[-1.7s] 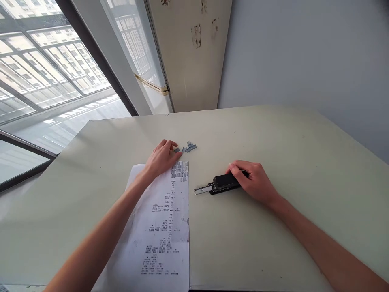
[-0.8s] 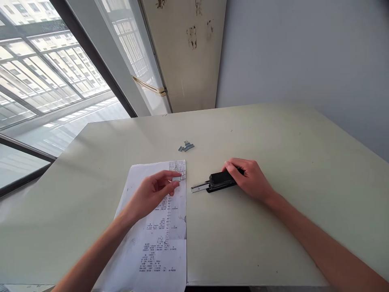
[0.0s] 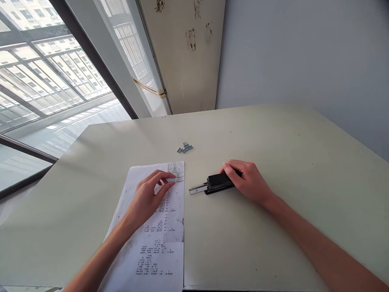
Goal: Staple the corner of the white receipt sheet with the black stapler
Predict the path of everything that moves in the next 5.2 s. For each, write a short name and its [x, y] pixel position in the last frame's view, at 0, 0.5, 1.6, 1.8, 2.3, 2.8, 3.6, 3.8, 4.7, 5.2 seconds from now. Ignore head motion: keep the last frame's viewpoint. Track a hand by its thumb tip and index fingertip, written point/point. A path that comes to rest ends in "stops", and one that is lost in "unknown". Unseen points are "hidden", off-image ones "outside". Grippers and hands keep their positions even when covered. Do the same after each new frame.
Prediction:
black stapler with orange button: [221, 182] [221, 182] [225, 179] [225, 179] [225, 179] [225, 179] [207, 195] [210, 196] [209, 190] [186, 168]
white receipt sheet: [151, 224] [151, 224] [180, 249] [259, 250] [282, 175] stops
small strip of staples: [171, 180] [168, 173] [152, 174] [159, 167] [168, 167] [172, 175] [181, 165] [226, 160] [320, 160] [320, 160]
left hand: [174, 182]/[176, 180] [170, 174]/[170, 173] [151, 180]/[152, 179] [160, 171]/[160, 172] [171, 171]/[170, 170] [174, 175]/[175, 173] [182, 164]/[184, 163] [222, 160]/[228, 155] [203, 195]/[204, 186] [180, 177]/[177, 166]
right hand: [224, 164]/[225, 179] [224, 164]/[225, 179] outside/[203, 267] [306, 290]/[291, 248] [295, 176]/[290, 157] [259, 179]/[250, 163] [227, 177]/[219, 170] [242, 144]/[218, 153] [281, 172]/[274, 168] [231, 162]/[227, 163]

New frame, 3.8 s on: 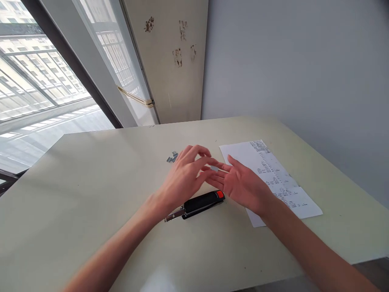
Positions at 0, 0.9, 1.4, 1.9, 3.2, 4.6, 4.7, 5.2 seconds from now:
black stapler with orange button: [202, 204] [201, 198] [177, 178] [177, 176] [178, 177] [164, 153] [165, 152] [162, 152]
white receipt sheet: [266, 180] [266, 180] [266, 180] [266, 180] [266, 180] [266, 180] [266, 180] [240, 189]
small strip of staples: [214, 169] [290, 166] stops
left hand: [212, 169]/[217, 164] [195, 203]/[196, 195] [172, 187]/[168, 176] [163, 187]/[160, 180] [154, 187]/[156, 186] [163, 160]/[157, 162] [162, 158]/[155, 160] [158, 182]/[156, 172]
right hand: [228, 154]/[207, 163] [261, 177]/[255, 174] [220, 171]/[215, 172] [218, 174]/[215, 176] [193, 179]/[189, 172] [200, 178]/[195, 168] [213, 178]/[207, 171] [249, 222]/[244, 202]

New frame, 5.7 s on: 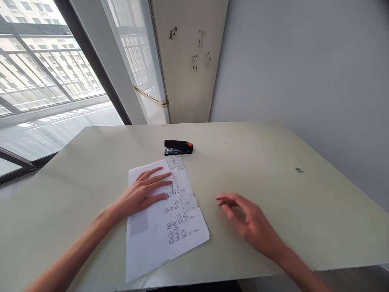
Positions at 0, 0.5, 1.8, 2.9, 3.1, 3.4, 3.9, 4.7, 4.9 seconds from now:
black stapler with orange button: [179, 147] [179, 149] [225, 172] [229, 174] [230, 173] stops
white receipt sheet: [163, 211] [163, 211] [180, 195] [166, 203] stops
small strip of staples: hidden hidden [201, 148] [201, 148] [201, 148] [199, 155] [194, 168] [201, 180] [202, 181]
left hand: [166, 197]/[174, 184] [146, 180]/[139, 165] [201, 185]/[204, 172] [197, 176]/[197, 165] [200, 151]/[200, 148] [200, 147]/[200, 150] [196, 169]/[196, 167] [205, 182]/[204, 179] [197, 185]/[199, 181]
right hand: [224, 207]/[216, 201] [184, 154]/[187, 147] [241, 165]/[233, 168] [233, 178]/[232, 174] stops

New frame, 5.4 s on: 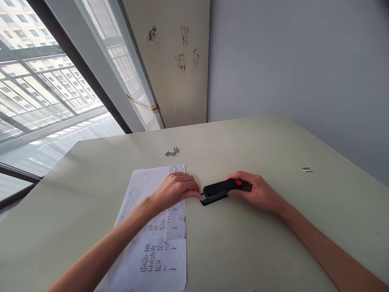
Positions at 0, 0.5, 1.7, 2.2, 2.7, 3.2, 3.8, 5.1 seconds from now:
black stapler with orange button: [224, 190] [224, 190] [223, 190] [223, 190] [224, 189] [225, 188] [225, 190] [214, 195]
white receipt sheet: [152, 225] [152, 225] [169, 243] [167, 241] [174, 243] [170, 243] [178, 242] [187, 247]
left hand: [205, 197]/[198, 196] [206, 192]/[197, 193] [182, 188]/[172, 180] [177, 185]/[175, 180] [186, 186]/[183, 181] [185, 185]/[186, 186] [186, 191]/[190, 185] [206, 234]/[213, 211]
right hand: [226, 190]/[226, 185] [226, 191]/[225, 187] [224, 193]/[224, 188] [225, 193]/[225, 188] [224, 194]/[225, 188] [227, 192]/[227, 187] [225, 194]/[225, 188] [199, 175]/[200, 175]

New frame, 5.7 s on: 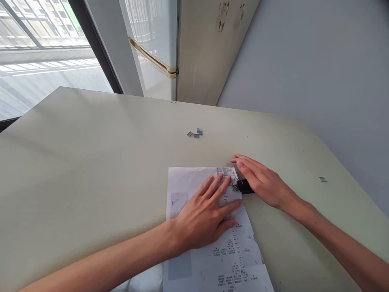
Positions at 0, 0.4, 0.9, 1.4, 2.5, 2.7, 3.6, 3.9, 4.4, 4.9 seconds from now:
black stapler with orange button: [249, 186] [247, 187] [246, 187] [245, 187] [239, 186] [251, 187] [259, 184] [234, 161] [212, 164] [211, 167]
white receipt sheet: [208, 230] [208, 231] [209, 231] [209, 231] [209, 231] [209, 231] [220, 256] [269, 247] [279, 203] [285, 191]
left hand: [237, 222]/[243, 202] [238, 222]/[243, 202] [237, 222]/[242, 202] [238, 221]/[241, 202] [236, 221]/[243, 203] [235, 226]/[241, 206] [259, 192]/[257, 175] [236, 165]/[230, 156] [209, 173]/[201, 154] [200, 170]/[193, 160]
right hand: [240, 164]/[230, 166] [238, 164]/[229, 165] [237, 165]/[228, 166] [237, 165]/[228, 166] [234, 167]/[226, 160] [252, 169]/[237, 164] outside/[274, 277] [319, 269]/[306, 238] [280, 212]/[276, 187] [265, 202]/[263, 178]

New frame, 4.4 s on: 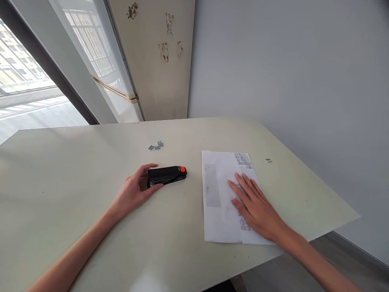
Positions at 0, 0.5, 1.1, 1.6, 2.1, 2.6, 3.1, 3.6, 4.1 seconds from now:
black stapler with orange button: [167, 175] [166, 177] [165, 178] [164, 179] [166, 179] [164, 180] [158, 191] [160, 192] [165, 184]
white receipt sheet: [234, 195] [234, 183] [231, 174] stops
left hand: [162, 184]/[157, 169] [154, 183]/[150, 175] [154, 184]/[150, 180] [155, 188]/[151, 178] [110, 160]/[120, 160] [112, 160]/[120, 166] [122, 169]/[130, 171] [125, 174]/[127, 170] [111, 176]/[105, 185]
right hand: [233, 203]/[228, 182] [221, 198]/[217, 176] [205, 175]/[200, 160] [180, 166]/[173, 168] [181, 168]/[175, 167] [175, 174]/[173, 170] [160, 190]/[163, 189] [164, 186]/[162, 188] [169, 190]/[169, 180]

